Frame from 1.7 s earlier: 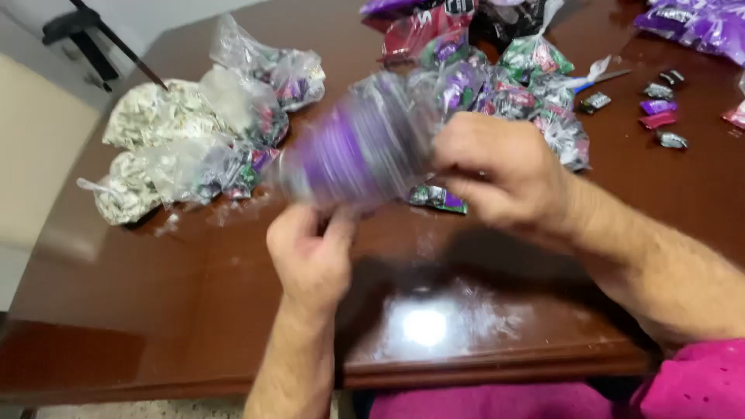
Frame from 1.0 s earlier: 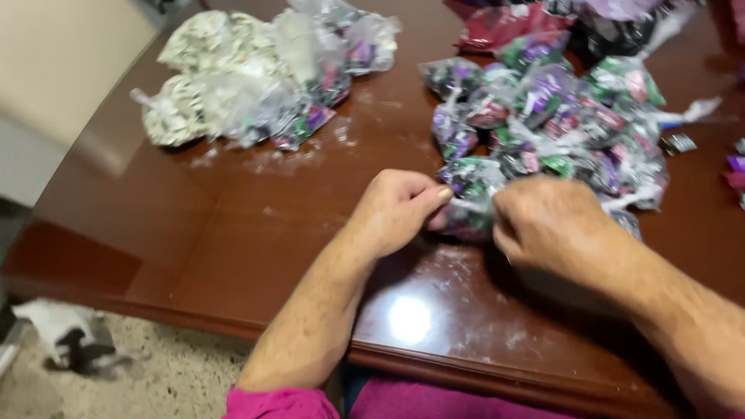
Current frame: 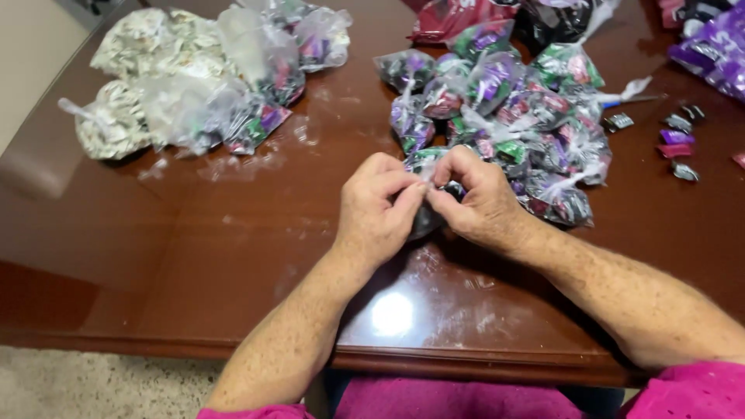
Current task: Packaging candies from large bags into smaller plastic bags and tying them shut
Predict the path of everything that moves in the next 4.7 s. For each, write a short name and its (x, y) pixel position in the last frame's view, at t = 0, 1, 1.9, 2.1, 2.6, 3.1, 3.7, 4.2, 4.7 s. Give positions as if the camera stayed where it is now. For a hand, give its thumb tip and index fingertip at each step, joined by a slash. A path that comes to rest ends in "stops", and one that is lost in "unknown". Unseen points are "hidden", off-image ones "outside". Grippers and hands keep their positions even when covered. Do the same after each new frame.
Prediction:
small clear bag of candies: (424, 219) (416, 228) (400, 226) (402, 222) (392, 218) (423, 233) (421, 233) (415, 231) (436, 233)
left hand: (423, 184)/(424, 186) (421, 193)/(426, 194) (408, 192)/(413, 194) (389, 186)/(390, 189) (395, 181)/(400, 191) (421, 188)/(422, 190) (418, 198)/(416, 204) (417, 188)/(421, 188) (420, 195)/(415, 201)
right hand: (429, 189)/(441, 181) (429, 193)/(430, 197) (417, 198)/(420, 204) (425, 191)/(435, 204) (431, 217)/(415, 212) (425, 182)/(425, 185) (422, 193)/(426, 196) (422, 190)/(422, 184) (421, 197)/(424, 200)

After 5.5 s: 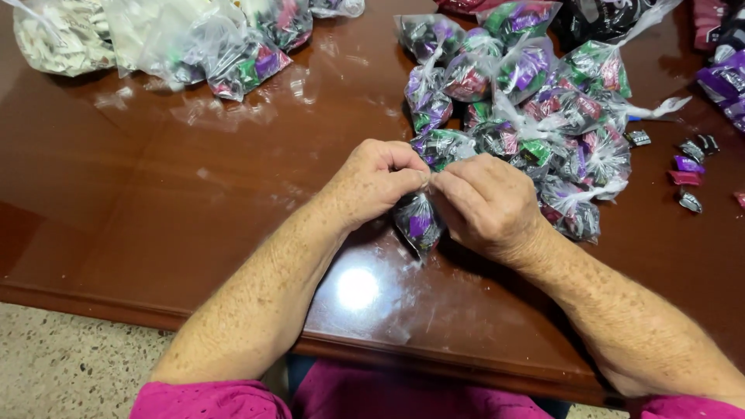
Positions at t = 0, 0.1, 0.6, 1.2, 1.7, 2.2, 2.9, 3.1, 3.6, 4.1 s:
small clear bag of candies: (418, 221) (419, 221) (429, 204) (584, 91) (552, 95) stops
small clear bag of candies: (180, 52) (180, 52) (180, 52) (180, 52) (180, 52) (174, 22) (474, 260) (472, 220) (452, 220) (436, 191)
left hand: (425, 178)/(431, 183) (426, 178)/(431, 182) (406, 182)/(405, 189) (365, 145)/(349, 148) (249, 80)/(254, 75) outside (568, 178)/(542, 160) (516, 206)/(481, 205) (494, 139)/(483, 164) (431, 150)/(414, 154)
right hand: (432, 184)/(433, 180) (434, 192)/(435, 187) (450, 180)/(461, 177) (585, 144)/(607, 81) (537, 114)/(569, 56) (521, 126)/(525, 104) (511, 201)/(510, 209) (533, 196)/(530, 201) (487, 205)/(493, 206) (484, 155)/(500, 172)

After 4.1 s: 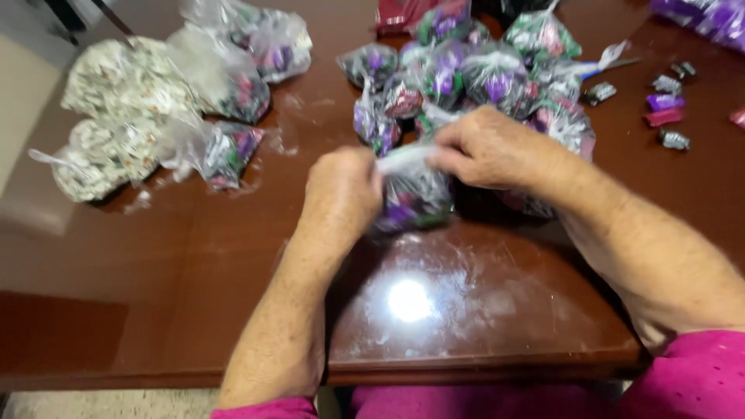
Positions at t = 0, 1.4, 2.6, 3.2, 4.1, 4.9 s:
small clear bag of candies: (412, 198) (413, 224) (398, 205) (396, 184) (401, 207) (413, 204)
left hand: (381, 168)/(370, 175) (421, 176)/(429, 188) (404, 165)/(410, 169) (367, 152)/(364, 162) (402, 162)/(401, 164) (414, 174)/(404, 178)
right hand: (426, 159)/(449, 169) (413, 159)/(415, 167) (411, 185)/(420, 168) (424, 181)/(428, 178) (407, 172)/(407, 167) (420, 170)/(418, 172)

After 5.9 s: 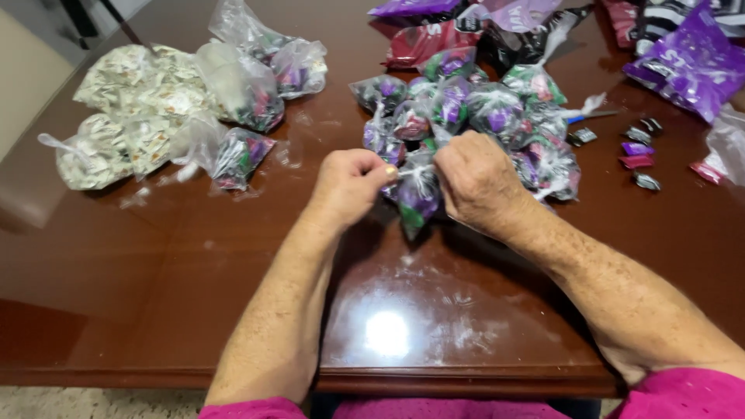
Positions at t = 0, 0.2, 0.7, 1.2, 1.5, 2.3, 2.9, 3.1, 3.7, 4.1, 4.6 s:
small clear bag of candies: (416, 198) (429, 196) (406, 105) (322, 104) stops
small clear bag of candies: (239, 158) (239, 158) (247, 148) (407, 240) (450, 255) (412, 212) (418, 193) (423, 197) (397, 234) (419, 227) (415, 214)
left hand: (394, 170)/(391, 175) (386, 158)/(374, 161) (240, 151)/(229, 139) (408, 194)/(411, 188) (407, 190)/(407, 193) (410, 216)/(382, 197) (391, 161)/(392, 154) (386, 184)/(391, 185) (419, 180)/(424, 193) (428, 189)/(431, 199) (417, 190)/(411, 200)
right hand: (438, 164)/(447, 166) (449, 159)/(446, 161) (456, 130)/(451, 107) (397, 222)/(384, 143) (418, 241)/(414, 225) (440, 220)/(452, 205) (446, 167)/(441, 175) (445, 181)/(450, 181) (434, 239)/(428, 232) (424, 173)/(419, 177) (424, 182)/(415, 184)

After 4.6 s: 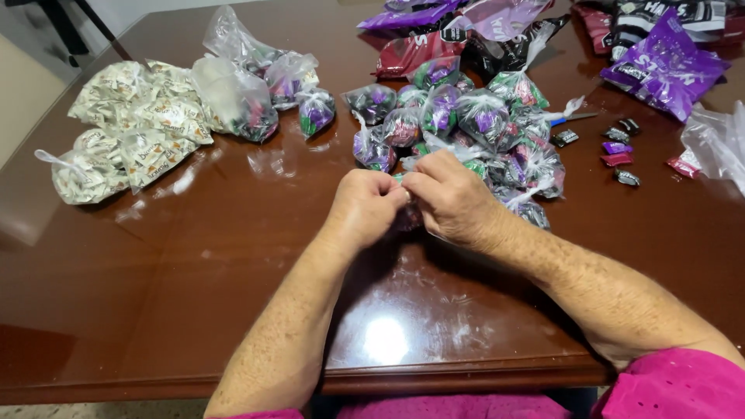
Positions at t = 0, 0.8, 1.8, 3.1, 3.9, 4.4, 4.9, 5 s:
small clear bag of candies: (406, 216) (401, 222) (418, 223) (411, 223) (435, 205) (445, 81) stops
small clear bag of candies: (241, 104) (241, 104) (241, 104) (241, 104) (241, 104) (241, 104) (254, 107) (271, 118)
left hand: (407, 194)/(402, 205) (413, 186)/(419, 188) (408, 189)/(411, 190) (402, 181)/(406, 179) (419, 181)/(420, 172) (319, 142)/(302, 119) (248, 85)/(246, 89) (269, 78)/(271, 78)
right hand: (413, 186)/(405, 188) (414, 190)/(421, 187) (413, 180)/(409, 182) (406, 188)/(405, 183) (407, 219)/(395, 176) (431, 109)/(432, 79) (427, 108)/(424, 87) (423, 95)/(414, 76)

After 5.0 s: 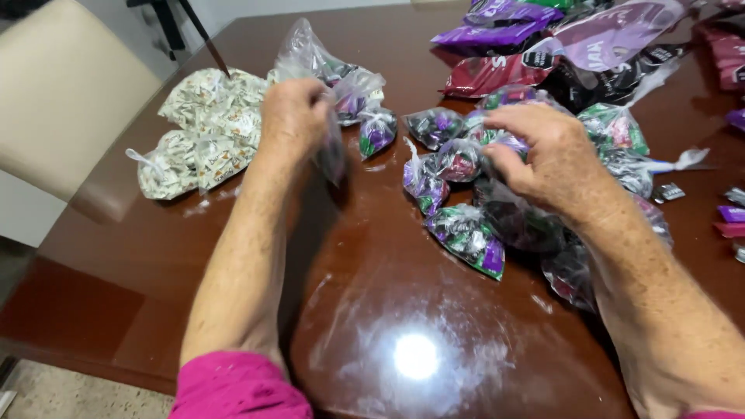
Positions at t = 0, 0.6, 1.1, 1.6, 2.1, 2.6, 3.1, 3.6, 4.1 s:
small clear bag of candies: (327, 145) (451, 372) (482, 347) (494, 350) (489, 271) (468, 250) (478, 279) (461, 248) (476, 258)
left hand: (330, 106)/(332, 106) (431, 315)/(440, 319) (457, 352)/(440, 353) (453, 338)/(429, 322) (454, 237)/(464, 228) (459, 229)/(442, 239) (487, 239)/(494, 257) (465, 210)/(464, 210) (470, 220)/(467, 225)
right hand: (490, 145)/(482, 123) (501, 391)/(515, 376) (510, 376)/(481, 345) (529, 352)/(551, 356) (526, 247)/(517, 237) (479, 256)/(494, 255) (484, 223)/(479, 236) (473, 218)/(474, 213) (479, 229)/(482, 232)

